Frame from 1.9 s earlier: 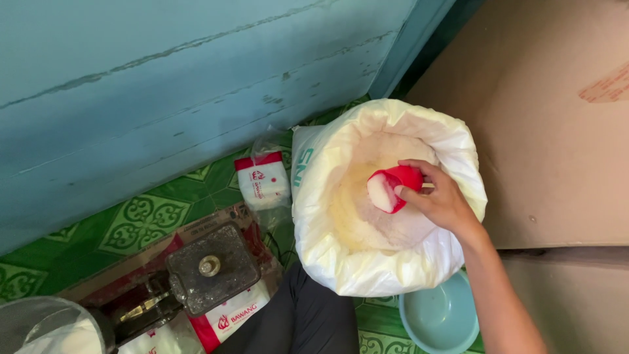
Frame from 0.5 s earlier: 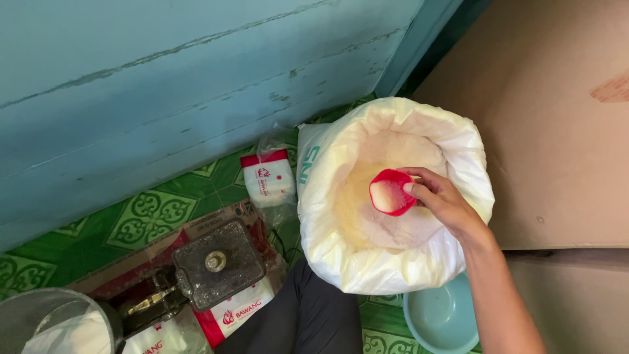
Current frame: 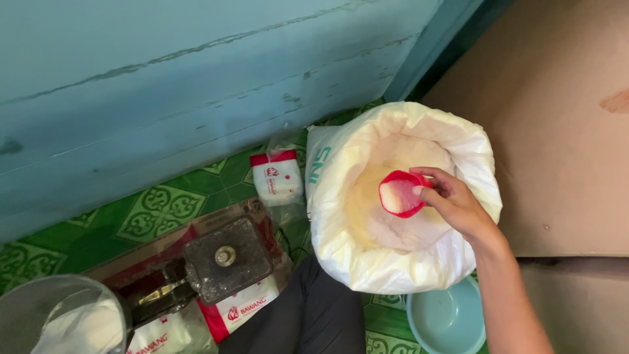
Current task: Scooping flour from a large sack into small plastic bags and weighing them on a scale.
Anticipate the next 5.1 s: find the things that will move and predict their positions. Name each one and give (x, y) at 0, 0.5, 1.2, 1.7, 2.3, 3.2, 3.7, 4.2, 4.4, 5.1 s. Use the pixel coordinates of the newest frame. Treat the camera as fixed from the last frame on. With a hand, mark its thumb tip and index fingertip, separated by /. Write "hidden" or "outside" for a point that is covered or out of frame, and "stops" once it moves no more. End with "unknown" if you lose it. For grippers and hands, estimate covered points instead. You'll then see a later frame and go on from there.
red plastic cup: (404, 194) (383, 216) (255, 272) (158, 295) (115, 309) (88, 321) (160, 285) (142, 300) (126, 303) (96, 317)
small clear plastic bag of flour: (84, 329) (84, 329) (84, 329) (84, 329) (65, 337) (56, 344) (70, 337) (70, 337) (70, 337) (57, 343)
right hand: (414, 190)/(413, 169) (403, 212)/(388, 191) (266, 268)/(253, 242) (163, 292)/(161, 260) (105, 317)/(129, 267) (75, 331)/(103, 278) (162, 281)/(166, 257) (139, 304)/(155, 266) (121, 308)/(138, 267) (84, 329)/(108, 274)

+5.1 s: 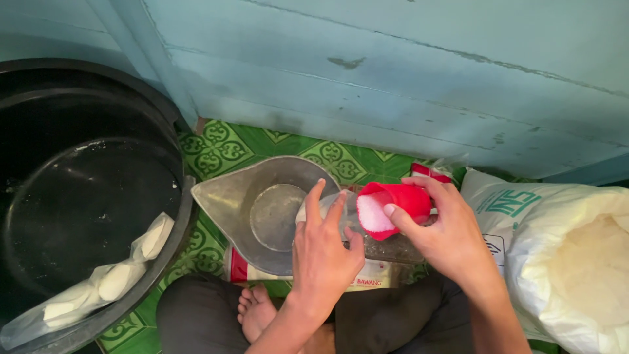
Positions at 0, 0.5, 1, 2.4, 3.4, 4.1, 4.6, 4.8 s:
red plastic cup: (392, 208) (389, 205) (392, 203) (404, 209) (383, 202) (379, 201) stops
left hand: (348, 235)/(343, 197) (358, 235)/(345, 195) (351, 234)/(346, 200) (353, 248)/(364, 235) (352, 247)/(362, 232) stops
right hand: (394, 211)/(411, 184) (386, 209)/(406, 181) (393, 206)/(410, 183) (408, 215)/(424, 184) (370, 220)/(392, 175) (361, 220)/(389, 174) stops

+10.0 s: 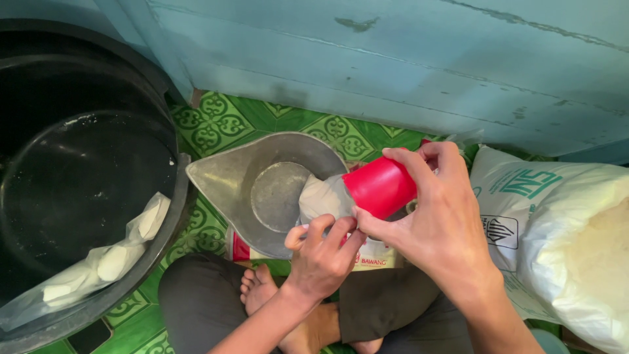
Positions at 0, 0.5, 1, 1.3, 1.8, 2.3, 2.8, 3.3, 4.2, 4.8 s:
red plastic cup: (379, 186) (377, 185) (378, 185) (376, 185) (374, 185) (381, 183) (395, 188) (441, 223) (438, 286) (435, 285)
small clear plastic bag of flour: (325, 199) (325, 199) (324, 198) (324, 199) (323, 198) (325, 198) (328, 198) (341, 198) (344, 208) (361, 198)
left hand: (355, 231)/(361, 226) (355, 229)/(357, 228) (354, 230)/(359, 225) (352, 231)/(359, 225) (354, 228)/(356, 227) (353, 228)/(358, 224) (353, 230)/(366, 220) (369, 229)/(369, 219) (331, 181)/(341, 152) (357, 220)/(353, 214)
right hand: (364, 215)/(390, 155) (363, 217)/(388, 154) (363, 216)/(388, 155) (363, 216)/(387, 155) (361, 217)/(385, 154) (367, 216)/(391, 155) (397, 203)/(409, 155) (471, 227)/(452, 193) (459, 290)/(444, 264) (457, 291)/(440, 267)

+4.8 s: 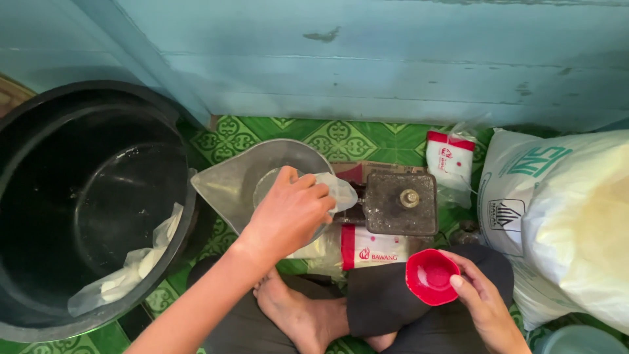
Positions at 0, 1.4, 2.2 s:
left hand: (326, 215)/(320, 209) (322, 230)/(321, 221) (393, 256)/(395, 248)

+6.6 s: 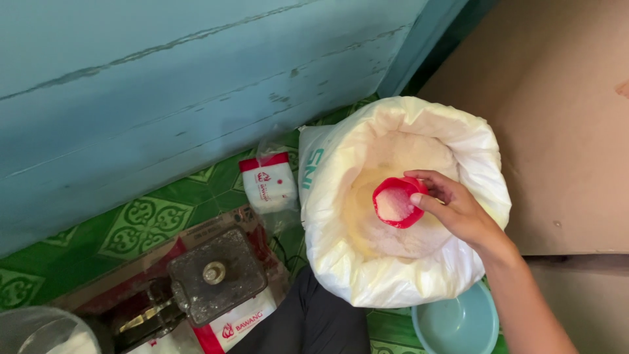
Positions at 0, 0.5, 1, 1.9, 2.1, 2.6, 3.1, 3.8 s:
red plastic cup: (400, 202) (378, 219) (260, 288) (133, 335) (114, 342) outside outside outside
small clear plastic bag of flour: (67, 342) (67, 342) (67, 342) outside outside outside outside outside
right hand: (412, 199)/(408, 174) (399, 219)/(383, 189) (276, 284)/(262, 248) (138, 341)/(138, 283) outside/(124, 290) outside/(47, 322) outside/(87, 308) outside/(79, 312)

